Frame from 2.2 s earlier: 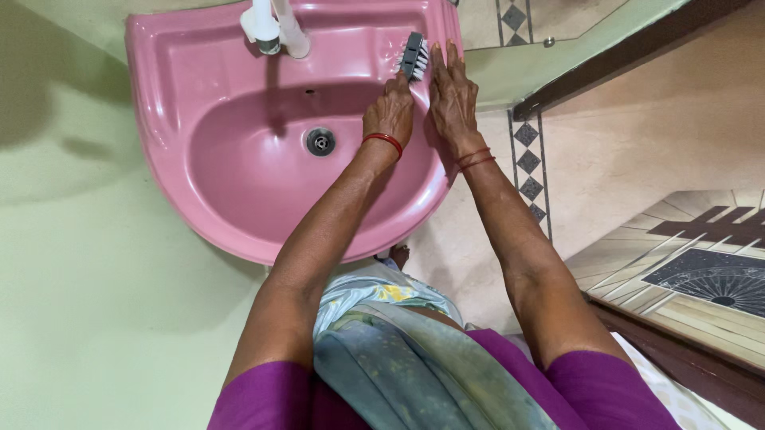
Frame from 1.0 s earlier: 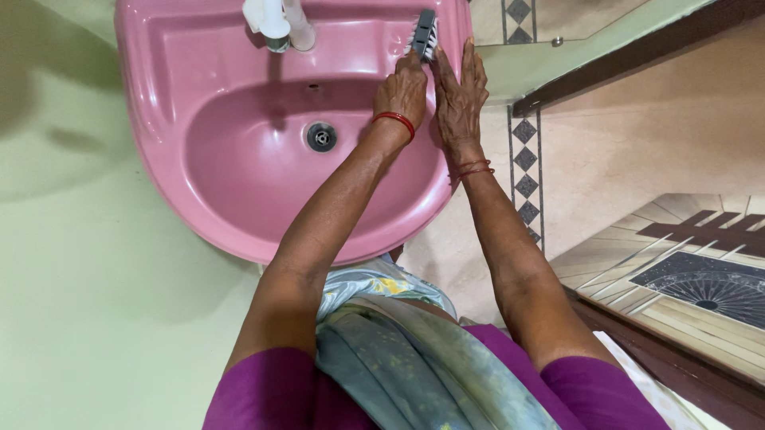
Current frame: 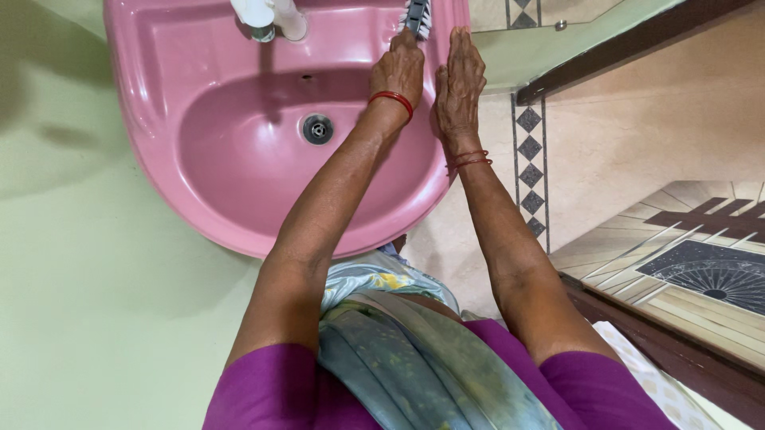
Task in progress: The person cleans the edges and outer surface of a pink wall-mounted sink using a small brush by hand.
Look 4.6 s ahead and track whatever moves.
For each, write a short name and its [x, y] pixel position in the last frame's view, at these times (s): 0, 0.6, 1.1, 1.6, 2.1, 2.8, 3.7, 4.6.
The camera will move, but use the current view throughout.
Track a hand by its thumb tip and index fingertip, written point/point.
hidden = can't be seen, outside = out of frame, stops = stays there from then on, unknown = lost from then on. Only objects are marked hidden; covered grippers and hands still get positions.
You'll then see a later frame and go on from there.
grey scrub brush with white bristles: [410, 30] [410, 36] [410, 34] [409, 37] [408, 44] [375, 35] [373, 51] [386, 72]
left hand: [404, 59]/[399, 39] [402, 71]/[399, 40] [402, 66]/[400, 37] [399, 71]/[397, 45] [397, 78]/[397, 46] [367, 81]/[364, 38] [360, 83]/[361, 49] [371, 107]/[374, 68]

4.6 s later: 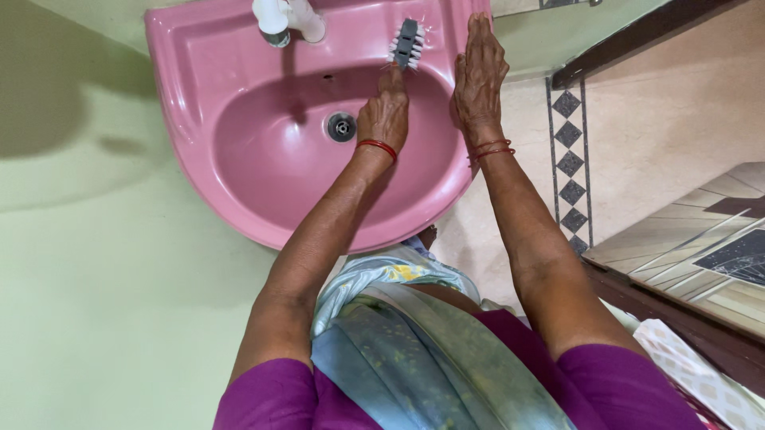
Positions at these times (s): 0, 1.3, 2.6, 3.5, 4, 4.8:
grey scrub brush with white bristles: [400, 63] [390, 145] [460, 42] [460, 43] [460, 20] outside
left hand: [387, 100]/[388, 60] [375, 166]/[393, 174] [336, 202]/[313, 190] [335, 205]/[315, 193] [338, 205]/[317, 194] [468, 120]/[467, 93]
right hand: [461, 54]/[475, 17] [399, 152]/[387, 151] [472, 72]/[468, 40] [477, 78]/[470, 46] [482, 37]/[470, 22] [483, 4]/outside

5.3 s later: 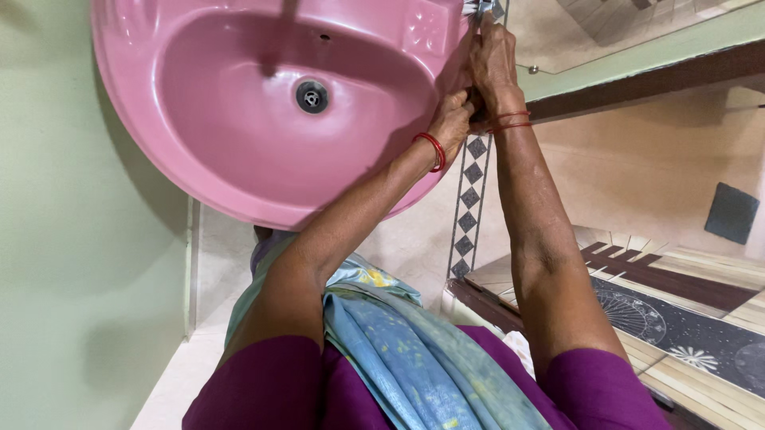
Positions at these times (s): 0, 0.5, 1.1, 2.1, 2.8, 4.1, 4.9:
grey scrub brush with white bristles: [485, 16] [474, 27] [463, 95] [422, 104] [394, 73] [320, 45] [277, 43]
left hand: [476, 98]/[491, 97] [477, 101]/[492, 109] [453, 180]/[468, 184] [387, 189]/[387, 180] [279, 184]/[265, 175] [276, 187]/[263, 182] [276, 187]/[262, 186]
right hand: [484, 32]/[483, 18] [477, 49]/[472, 31] [466, 123]/[469, 92] [426, 126]/[422, 94] [396, 86]/[386, 84] [334, 71]/[315, 31] [297, 76]/[273, 29]

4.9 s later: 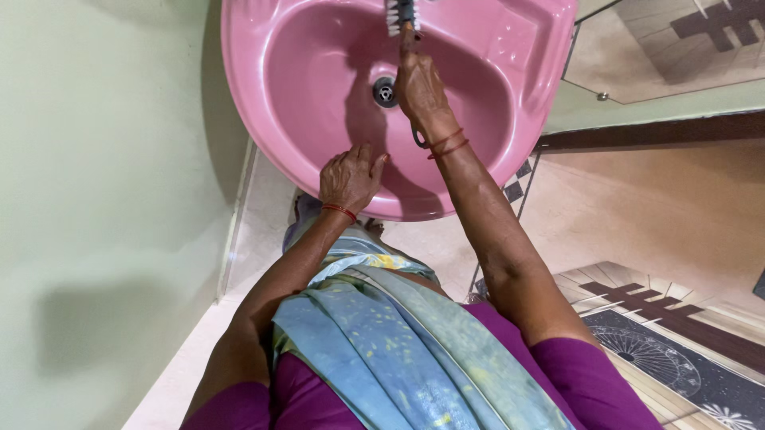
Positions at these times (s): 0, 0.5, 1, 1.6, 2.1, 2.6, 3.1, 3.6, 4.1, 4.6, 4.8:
grey scrub brush with white bristles: [408, 31] [378, 20] [471, 53] [437, 43] [492, 86] [492, 80] [505, 96] [519, 118] [512, 164] [536, 136] [522, 149]
left hand: [384, 156]/[367, 153] [385, 158]/[371, 154] [385, 156]/[369, 151] [385, 158]/[369, 151] [385, 161]/[369, 154] [385, 157]/[368, 151] [382, 153]/[365, 146] [381, 156]/[364, 148] [380, 155]/[363, 147] [464, 205]/[467, 205] [489, 203]/[493, 206]
right hand: [414, 64]/[410, 18] [389, 60]/[389, 9] [469, 91]/[476, 48] [441, 83]/[443, 40] [483, 116]/[497, 81] [491, 104]/[496, 72] [502, 122]/[509, 89] [518, 144]/[526, 108] [516, 191]/[515, 160] [529, 154]/[541, 130] [516, 170]/[529, 145]

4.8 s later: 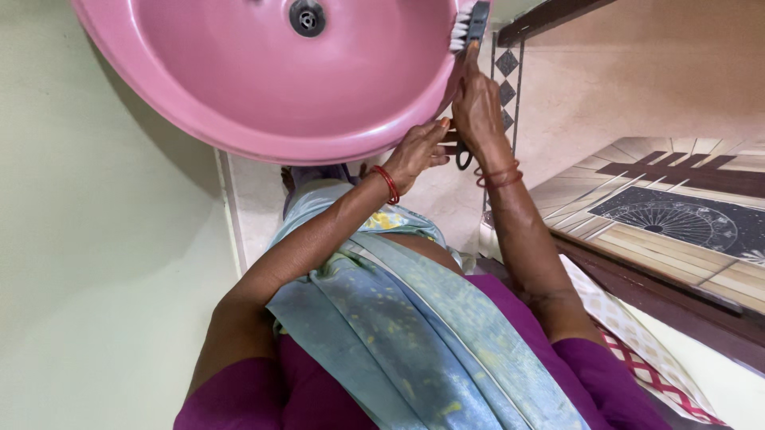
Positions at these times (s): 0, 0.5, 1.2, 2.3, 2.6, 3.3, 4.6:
grey scrub brush with white bristles: [472, 47] [459, 90] [387, 141] [291, 165] [269, 177] [174, 138] outside
left hand: [444, 121]/[454, 123] [447, 131]/[454, 131] [374, 161]/[370, 149] [260, 193]/[257, 179] [250, 205]/[242, 195] [172, 180]/[161, 160] outside
right hand: [471, 74]/[480, 39] [506, 63]/[470, 34] [428, 119]/[421, 101] [335, 158]/[324, 136] [314, 162]/[302, 141] [319, 96]/[309, 51] [321, 81]/[317, 46]

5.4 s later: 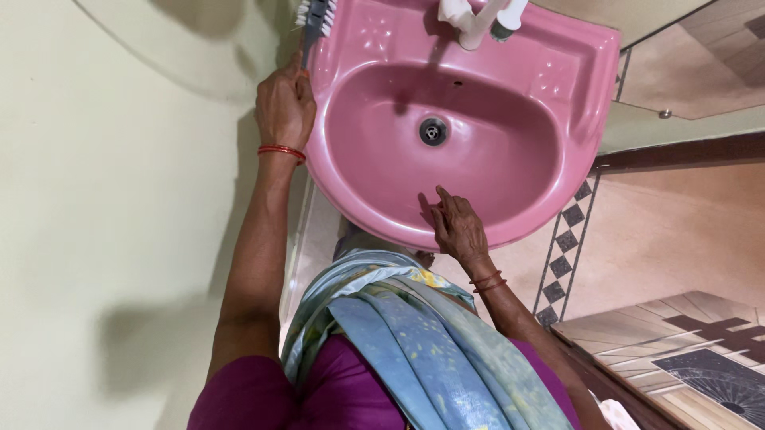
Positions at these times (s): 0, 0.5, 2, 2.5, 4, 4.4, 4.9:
grey scrub brush with white bristles: [306, 48] [316, 31] [305, 109] [329, 129] [372, 63] [419, 73] [437, 88]
left hand: [298, 74]/[297, 46] [311, 60]/[306, 18] [300, 139]/[297, 110] [325, 157]/[317, 131] [329, 137]/[287, 117] [326, 135]/[283, 116] [324, 131]/[280, 113]
right hand: [434, 211]/[440, 187] [435, 210]/[440, 188] [434, 211]/[438, 192] [423, 213]/[429, 191] [376, 72]/[376, 89] [419, 81]/[420, 94] [438, 104]/[443, 112]

